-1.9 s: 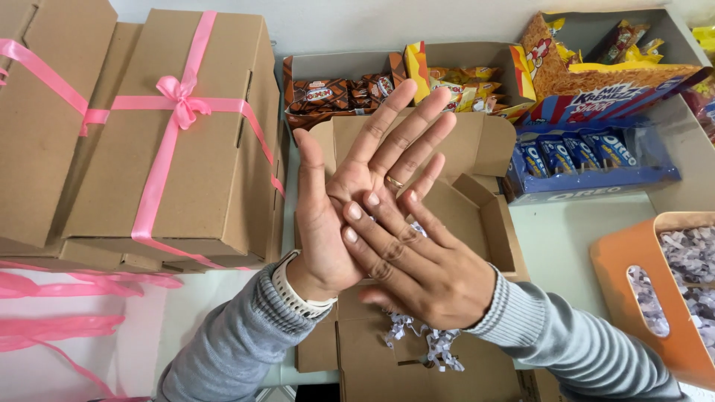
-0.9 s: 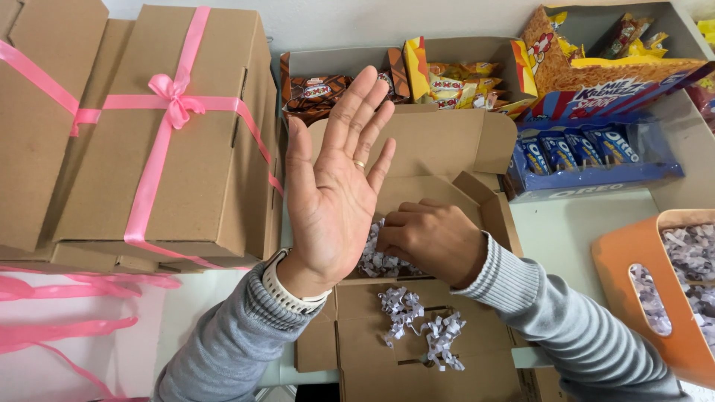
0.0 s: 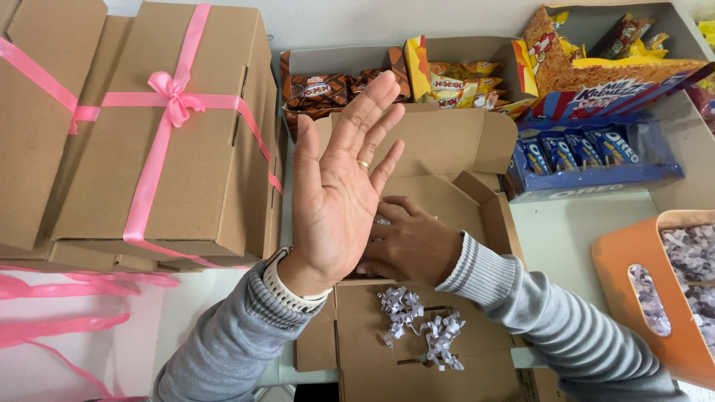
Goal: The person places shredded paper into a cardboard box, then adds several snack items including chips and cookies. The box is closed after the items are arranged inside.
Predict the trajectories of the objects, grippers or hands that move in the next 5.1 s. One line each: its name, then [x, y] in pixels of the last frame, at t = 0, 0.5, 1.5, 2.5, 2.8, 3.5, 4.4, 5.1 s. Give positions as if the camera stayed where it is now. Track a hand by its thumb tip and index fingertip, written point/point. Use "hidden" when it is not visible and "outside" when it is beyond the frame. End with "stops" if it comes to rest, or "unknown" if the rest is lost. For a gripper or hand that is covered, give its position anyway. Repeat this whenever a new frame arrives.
pile of white shredded paper: [380, 234] [412, 250] stops
loose clumps of shredded paper: [422, 326] [422, 326] [422, 326] [448, 316] hidden hidden hidden hidden
small scrap of shredded paper: hidden hidden hidden hidden [485, 387] [491, 387] [400, 307] hidden
left hand: [299, 122]/[384, 78] [303, 122]/[388, 80] [293, 126]/[384, 80] [304, 154]/[405, 118] [290, 152]/[394, 114] [331, 171]/[400, 128] [332, 174]/[469, 132] [319, 143]/[384, 85]
right hand: [358, 268]/[355, 254] [415, 229]/[411, 228] [442, 352]/[426, 305] [433, 327]/[435, 325] outside [474, 333]/[458, 308] [397, 320]/[377, 255] [414, 234]/[402, 225]

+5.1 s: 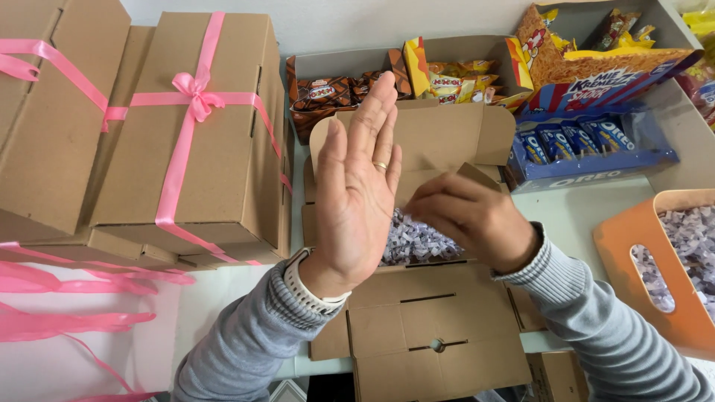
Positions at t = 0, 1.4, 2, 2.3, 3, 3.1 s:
long snack packet with cartoon chicken: hidden hidden hidden [628, 31] [529, 2] [480, 75]
left hand: [330, 125]/[386, 75] [308, 114]/[366, 62] [323, 114]/[375, 74] [324, 109]/[380, 74] [405, 147]/[410, 94] [438, 165]/[416, 87]
right hand: [418, 217]/[407, 210] [545, 51]/[532, 45] [600, 43]/[624, 34] [625, 21]/[649, 23] outside [547, 26]/[564, 20]

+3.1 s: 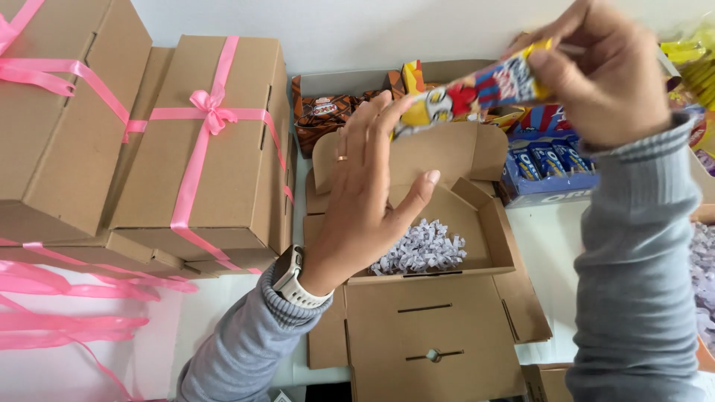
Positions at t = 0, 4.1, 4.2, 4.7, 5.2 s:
long snack packet with cartoon chicken: [471, 94] [435, 238] [437, 239] [436, 242] [431, 245]
red biscuit packet: hidden hidden hidden outside [673, 68]
left hand: [432, 172]/[413, 103] [421, 251]/[411, 223] [422, 252]/[411, 225] [422, 257]/[412, 226] [405, 264]/[394, 235]

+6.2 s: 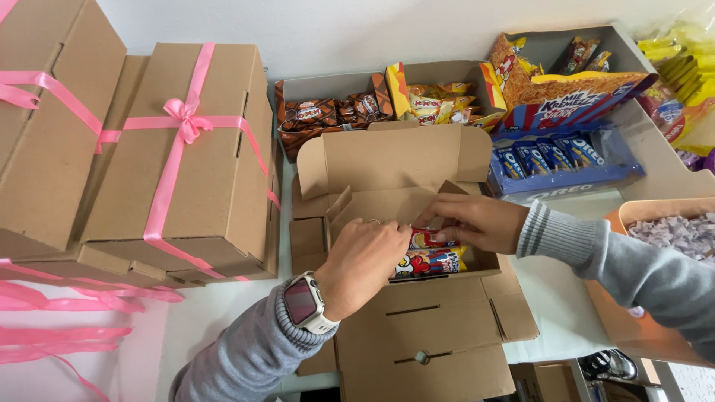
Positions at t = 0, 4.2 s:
left hand: [385, 268]/[394, 241] [536, 254]/[515, 184]

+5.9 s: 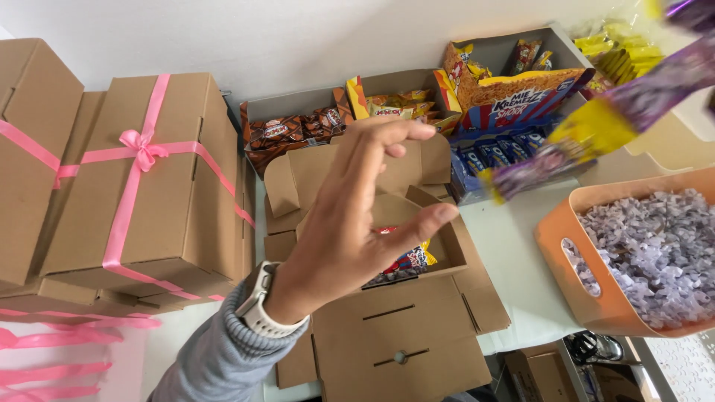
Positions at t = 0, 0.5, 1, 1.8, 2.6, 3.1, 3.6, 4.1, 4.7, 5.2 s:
long snack packet with cartoon chicken: [402, 262] [402, 262] [402, 262] [402, 262] [402, 262] [402, 262] [352, 254] [357, 258] [359, 261] [357, 267]
red biscuit packet: [387, 232] [387, 232] [387, 232] [387, 232] [387, 232] [387, 232] [343, 223] [345, 228] [346, 232] [343, 236]
purple and yellow candy packet: hidden hidden [610, 99] [325, 179] [356, 242] [355, 238] [361, 243] [366, 245] [364, 247] [358, 248]
left hand: [447, 212]/[427, 138] [352, 212]/[346, 177] [354, 214]/[351, 189] [335, 199]/[332, 183] [345, 244]/[349, 235] [365, 261]/[352, 224] [375, 276]/[355, 227] [374, 280]/[356, 228] [369, 278]/[349, 242] [373, 281]/[342, 244]

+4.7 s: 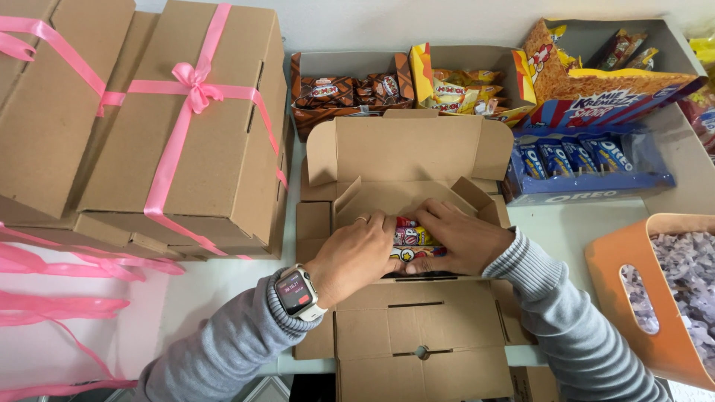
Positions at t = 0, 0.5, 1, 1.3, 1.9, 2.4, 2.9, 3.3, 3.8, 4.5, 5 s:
open cardboard mailer box: [409, 201] [409, 201] [409, 201] [414, 209] [418, 220] [422, 221] [421, 223] [420, 223] [422, 235] [423, 239] [425, 245]
long snack packet with cartoon chicken: [411, 255] [410, 261] [423, 279] stops
red biscuit packet: [409, 222] [411, 227] [448, 248] [448, 248] [448, 248] [448, 248] [448, 248] [448, 248] [448, 248] [448, 248] hidden
left hand: [402, 267]/[386, 225] [409, 273]/[380, 227] [381, 238]/[347, 169] [345, 218]/[335, 198] [332, 224]/[350, 218] [332, 227]/[326, 211] [332, 219]/[318, 201] [326, 214]/[329, 221] [336, 222]/[325, 195] [337, 226]/[337, 213] [324, 232]/[344, 237]
right hand: [403, 273]/[410, 225] [406, 278]/[398, 207] [489, 227]/[491, 178] [499, 221]/[484, 194] [514, 219]/[489, 205] [511, 224]/[515, 200] [513, 218]/[532, 192] [517, 219]/[512, 213] [516, 222]/[521, 197] [504, 221]/[507, 211] [529, 230]/[508, 230]

